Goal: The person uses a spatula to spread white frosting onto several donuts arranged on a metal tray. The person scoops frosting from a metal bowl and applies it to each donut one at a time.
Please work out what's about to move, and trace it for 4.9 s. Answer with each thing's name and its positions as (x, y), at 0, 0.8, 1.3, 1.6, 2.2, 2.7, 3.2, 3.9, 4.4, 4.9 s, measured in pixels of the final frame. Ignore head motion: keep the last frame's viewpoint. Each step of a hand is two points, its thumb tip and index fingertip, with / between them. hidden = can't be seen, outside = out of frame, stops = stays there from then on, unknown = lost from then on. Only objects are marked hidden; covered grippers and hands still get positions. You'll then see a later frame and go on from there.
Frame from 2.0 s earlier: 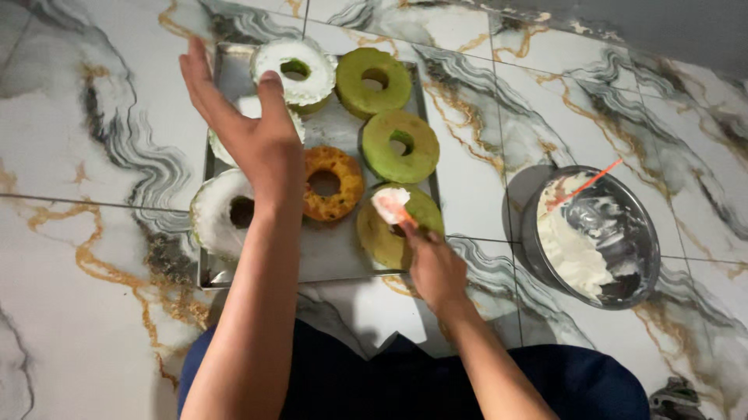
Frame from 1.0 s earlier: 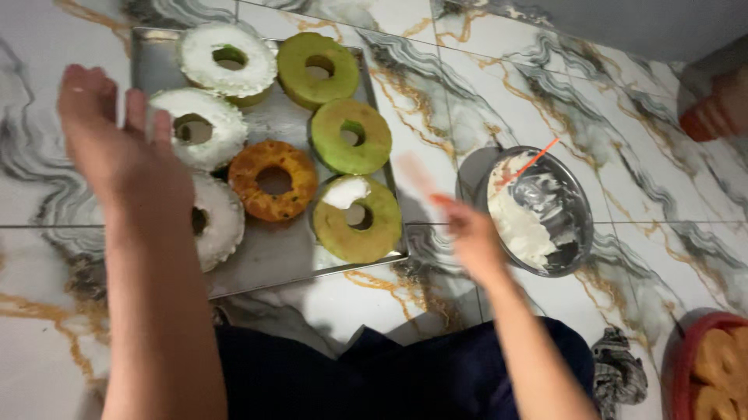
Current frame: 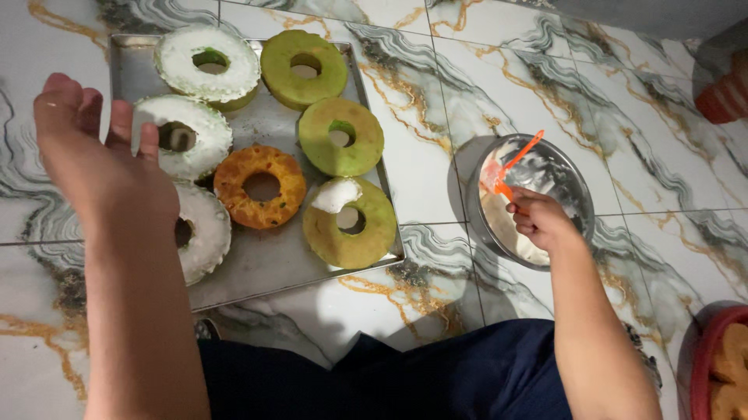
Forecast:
orange frosting spatula: (501, 188) (364, 218) (342, 205) (375, 207) (324, 215) (524, 197) (498, 180) (375, 236) (349, 237) (351, 253)
left hand: (56, 95)/(56, 78) (33, 99)/(43, 79) (6, 102)/(30, 75) (4, 104)/(33, 75) (6, 102)/(43, 81) (16, 99)/(46, 85) (32, 103)/(54, 86) (23, 99)/(51, 106) (8, 111)/(38, 96) (1, 109)/(34, 94)
right hand: (517, 197)/(508, 190) (371, 242)/(368, 223) (353, 228)/(351, 209) (380, 229)/(377, 211) (336, 233)/(327, 215) (535, 204)/(528, 198) (508, 182)/(502, 182) (405, 255)/(397, 239) (379, 263)/(362, 249) (386, 269)/(363, 256)

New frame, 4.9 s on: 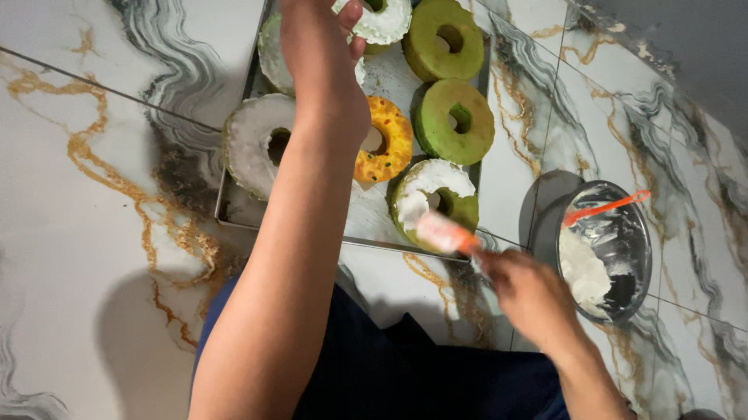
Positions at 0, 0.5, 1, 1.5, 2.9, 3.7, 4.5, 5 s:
orange frosting spatula: (464, 243) (450, 249) (460, 235) (467, 263) (497, 222) (438, 225) (611, 280) (597, 255)
left hand: outside outside outside outside outside outside (345, 18)/(354, 9) (361, 33)/(371, 32)
right hand: (494, 272)/(475, 251) (469, 266)/(460, 252) (486, 255)/(464, 234) (493, 288)/(471, 265) (508, 255)/(502, 230) (450, 255)/(439, 232) (625, 285)/(619, 293) (603, 267)/(597, 262)

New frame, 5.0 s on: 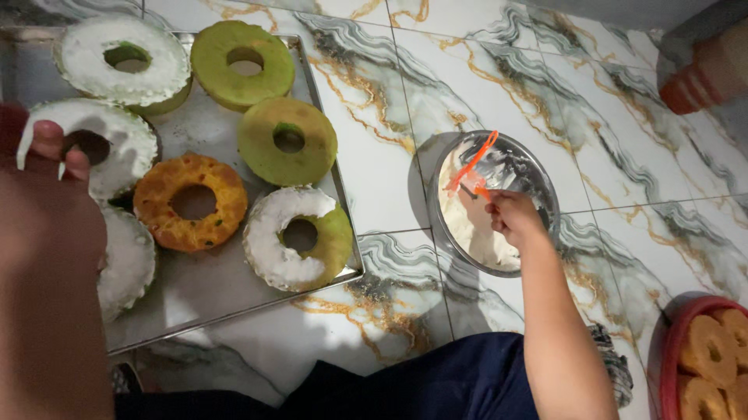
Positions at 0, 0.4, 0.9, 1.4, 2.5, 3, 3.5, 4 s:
orange frosting spatula: (482, 191) (492, 177) (350, 284) (305, 295) (277, 303) (323, 274) (251, 289) (298, 300)
left hand: outside/(8, 133) outside outside outside outside outside outside outside
right hand: (492, 200)/(485, 198) (502, 190)/(498, 184) (370, 315)/(367, 295) (310, 332)/(307, 309) (297, 329)/(282, 307) (333, 309)/(335, 287) (258, 317)/(257, 295) (324, 327)/(310, 306)

